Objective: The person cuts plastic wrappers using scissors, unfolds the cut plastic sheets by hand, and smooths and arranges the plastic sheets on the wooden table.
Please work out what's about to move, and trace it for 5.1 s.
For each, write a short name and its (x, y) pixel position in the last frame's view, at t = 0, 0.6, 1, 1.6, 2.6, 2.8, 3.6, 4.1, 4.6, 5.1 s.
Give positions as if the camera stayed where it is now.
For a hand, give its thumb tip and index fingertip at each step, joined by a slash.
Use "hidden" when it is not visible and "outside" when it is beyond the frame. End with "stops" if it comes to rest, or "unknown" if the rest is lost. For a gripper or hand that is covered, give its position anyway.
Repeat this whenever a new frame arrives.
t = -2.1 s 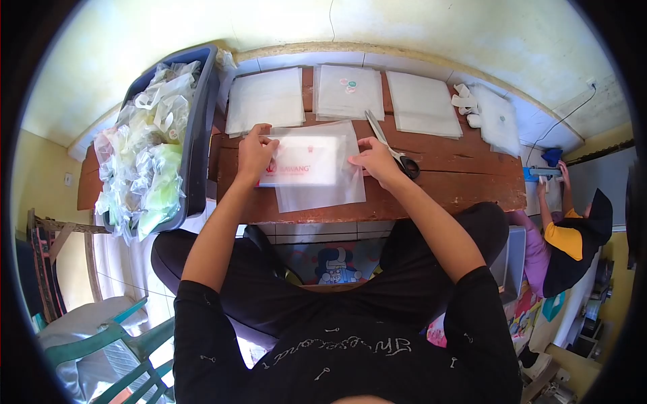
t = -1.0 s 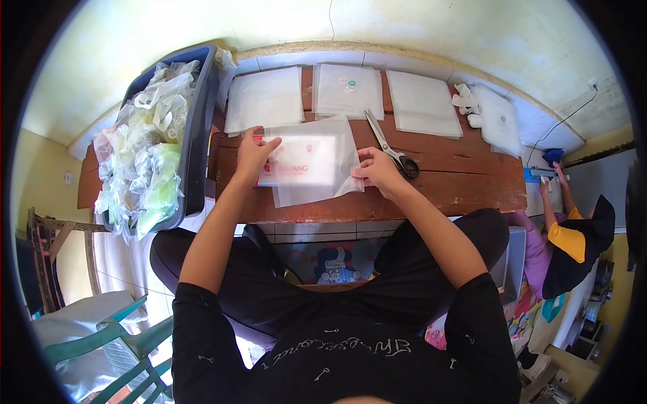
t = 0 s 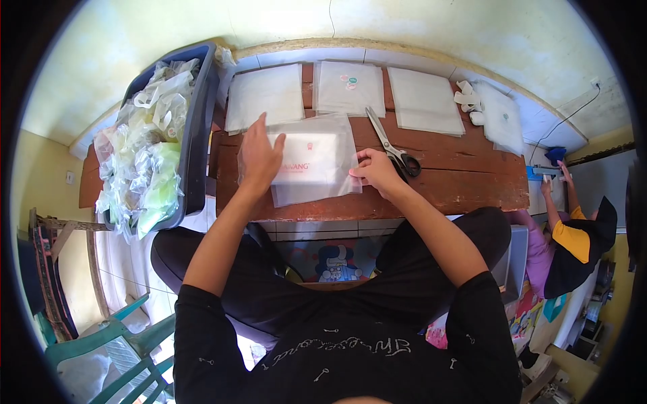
black-handled metal scissors: (391, 148) (391, 148) (391, 148) (389, 149) (388, 173) (387, 191) (383, 236) (379, 229) (377, 217) (373, 214)
right hand: (350, 171)/(352, 161) (354, 171)/(356, 160) (355, 168)/(359, 157) (389, 156)/(393, 145) (392, 189)/(397, 175) (390, 210)/(397, 195) (385, 257)/(398, 246) (380, 247)/(392, 236) (379, 233)/(391, 224) (374, 231)/(387, 222)

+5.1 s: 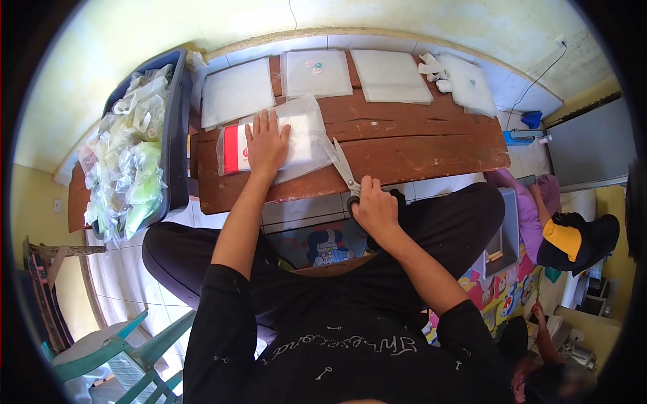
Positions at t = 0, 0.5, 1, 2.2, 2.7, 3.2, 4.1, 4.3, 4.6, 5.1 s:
right hand: (357, 201)/(367, 189) (358, 196)/(369, 186) (361, 196)/(372, 185) (365, 195)/(374, 184) (365, 191)/(372, 181) (366, 189)/(372, 178) (361, 190)/(371, 180) (364, 191)/(373, 182) (368, 194)/(375, 185) (366, 187)/(372, 178)

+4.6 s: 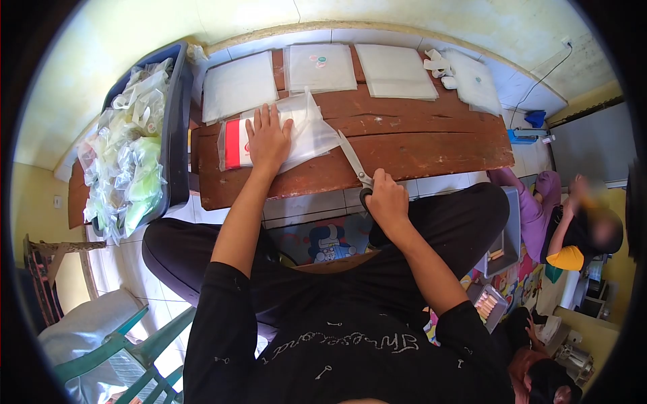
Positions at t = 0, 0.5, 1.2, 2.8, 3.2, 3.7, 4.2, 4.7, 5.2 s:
black-handled metal scissors: (364, 178) (361, 172) (356, 167) (359, 175) (351, 161) (358, 169) (347, 157) (358, 165) (353, 161)
right hand: (372, 191)/(379, 182) (370, 183)/(377, 175) (361, 180)/(372, 170) (367, 188)/(376, 179) (363, 173)/(369, 166) (366, 182)/(375, 173) (354, 169)/(363, 161) (370, 174)/(375, 167) (361, 174)/(370, 164)

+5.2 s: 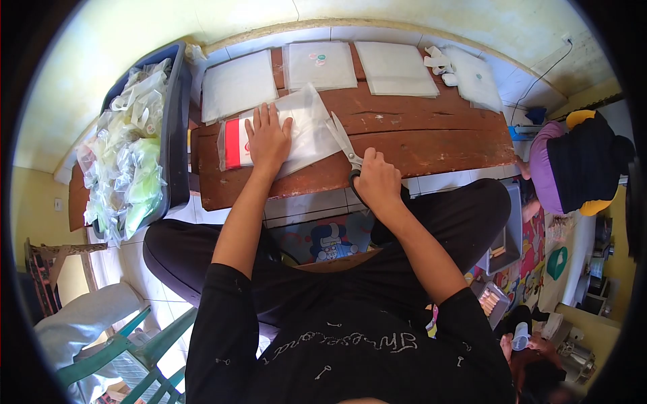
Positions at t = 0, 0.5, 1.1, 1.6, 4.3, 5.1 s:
right hand: (363, 172)/(372, 162) (362, 168)/(370, 158) (356, 165)/(366, 154) (365, 166)/(372, 159) (357, 165)/(368, 153) (354, 162)/(369, 152)

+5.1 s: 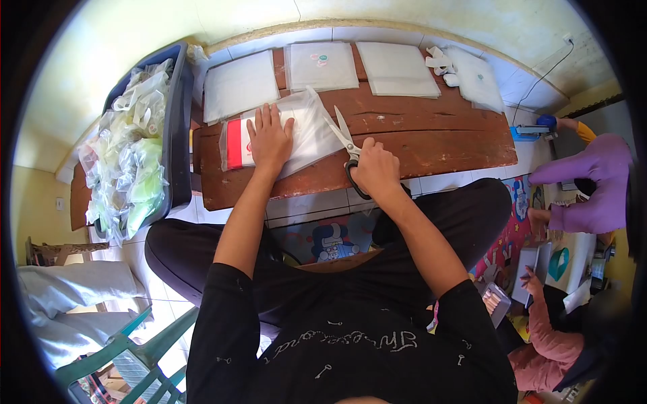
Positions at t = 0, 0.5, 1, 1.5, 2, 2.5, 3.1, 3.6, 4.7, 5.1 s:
black-handled metal scissors: (353, 148) (359, 158) (351, 148) (349, 146) (349, 143) (339, 132) (345, 138) (338, 129) (328, 111) (322, 101)
right hand: (355, 163)/(370, 152) (366, 171)/(376, 160) (359, 162)/(370, 152) (359, 160)/(369, 150) (361, 158)/(369, 149) (356, 147)/(364, 138) (360, 154)/(368, 146) (355, 144)/(360, 136) (351, 126)/(356, 120) (349, 117)/(353, 111)

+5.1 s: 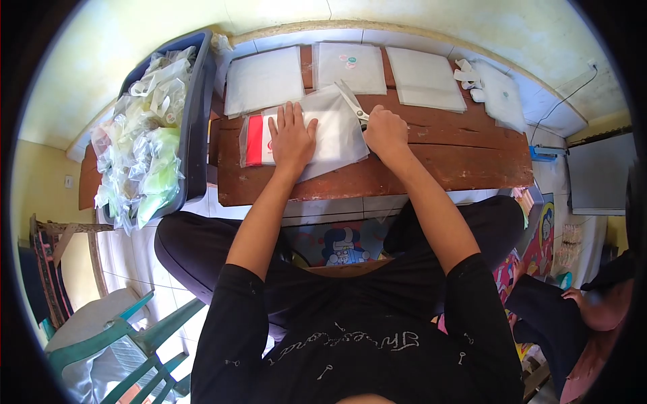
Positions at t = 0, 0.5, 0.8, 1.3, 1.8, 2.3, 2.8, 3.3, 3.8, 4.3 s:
black-handled metal scissors: (362, 115) (361, 94) (384, 101) (384, 112) (387, 112) (381, 108) stops
clear plastic wrapper: (322, 133) (322, 131) (322, 133) (327, 126) (321, 133) (321, 132) (363, 135) (356, 133) (361, 115) (309, 105)
left hand: (314, 120)/(294, 104) (314, 121)/(294, 104) (314, 120)/(294, 103) (334, 141)/(326, 124) (348, 157)/(350, 148) (352, 151)/(354, 144) (334, 110)/(314, 85) (313, 99)/(317, 99) (326, 120)/(329, 118) (273, 91)/(266, 74)
right hand: (375, 125)/(380, 119) (376, 106)/(381, 101) (391, 114)/(399, 109) (386, 124)/(392, 120) (382, 127)/(389, 119) (362, 143)/(374, 134) (376, 123)/(383, 123) (389, 105)/(387, 90) (398, 86)/(398, 84) (350, 76)/(349, 61)

